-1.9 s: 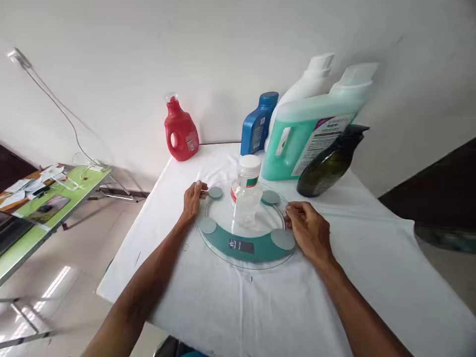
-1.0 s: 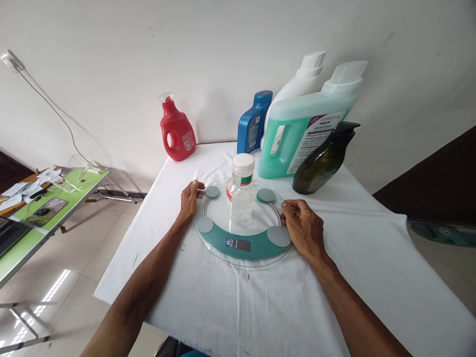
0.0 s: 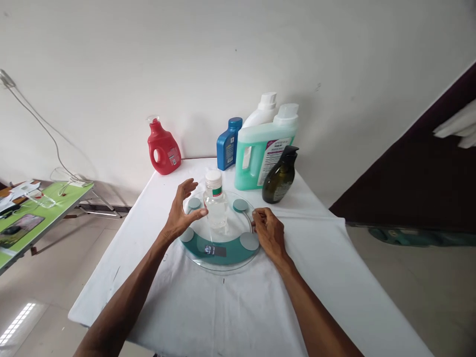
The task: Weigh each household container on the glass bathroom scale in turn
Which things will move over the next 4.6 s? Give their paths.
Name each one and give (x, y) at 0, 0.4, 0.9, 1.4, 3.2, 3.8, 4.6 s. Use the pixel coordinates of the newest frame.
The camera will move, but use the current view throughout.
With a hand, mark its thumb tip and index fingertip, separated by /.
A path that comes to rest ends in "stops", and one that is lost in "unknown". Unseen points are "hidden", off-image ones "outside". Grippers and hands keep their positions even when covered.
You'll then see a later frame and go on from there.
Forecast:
small clear bottle with white cap: (216, 202) (215, 198) (253, 184) (289, 190) stops
red detergent bottle: (163, 149) (163, 149) (163, 149) (163, 149) (160, 157) (186, 176) (212, 189)
left hand: (207, 208)/(195, 180) (227, 210)/(216, 196) (275, 200)/(254, 184) (305, 207)/(282, 193) (160, 150)/(154, 163) (170, 168)/(157, 190) (197, 187)/(187, 202)
right hand: (252, 210)/(253, 214) (255, 212)/(255, 213) (275, 223)/(273, 223) (335, 226)/(325, 225) unknown

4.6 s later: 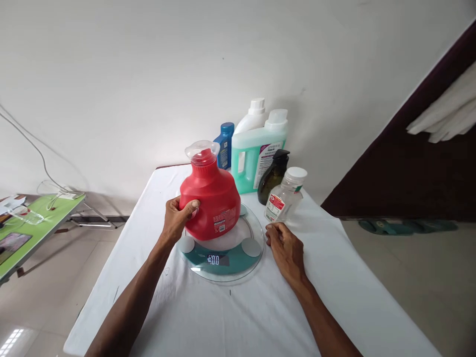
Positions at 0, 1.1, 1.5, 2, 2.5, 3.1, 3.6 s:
left hand: (197, 199)/(186, 214) (173, 200)/(188, 212) stops
right hand: (267, 226)/(266, 234) (256, 217)/(256, 229) (256, 218)/(256, 229) (256, 221)/(257, 229) stops

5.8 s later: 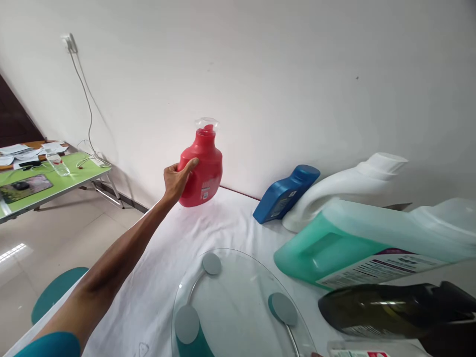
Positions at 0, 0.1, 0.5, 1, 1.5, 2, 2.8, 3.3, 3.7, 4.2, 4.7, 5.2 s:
small clear bottle with white cap: (376, 349) (376, 349) (376, 349) (376, 349) (376, 349) (374, 341) (245, 291) (249, 290) stops
red detergent bottle: (201, 170) (200, 165) (195, 165) stops
left hand: (199, 158)/(181, 176) (198, 155)/(180, 172) (192, 152)/(182, 168) (207, 167)/(194, 163) outside/(416, 347) outside/(371, 326) (261, 322)/(247, 289) (235, 280)/(225, 257) (184, 249)/(194, 248) (186, 249)/(195, 251) (189, 250)/(195, 253) (189, 252)/(195, 253)

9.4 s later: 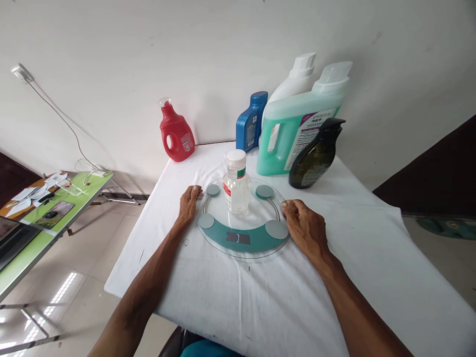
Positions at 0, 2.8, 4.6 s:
dark olive pump bottle: (314, 158) (314, 158) (234, 186)
left hand: (195, 184)/(202, 191) (288, 113)/(265, 114) (252, 167)/(243, 173)
right hand: (282, 203)/(282, 209) (292, 196)/(286, 211) (286, 199)/(284, 211)

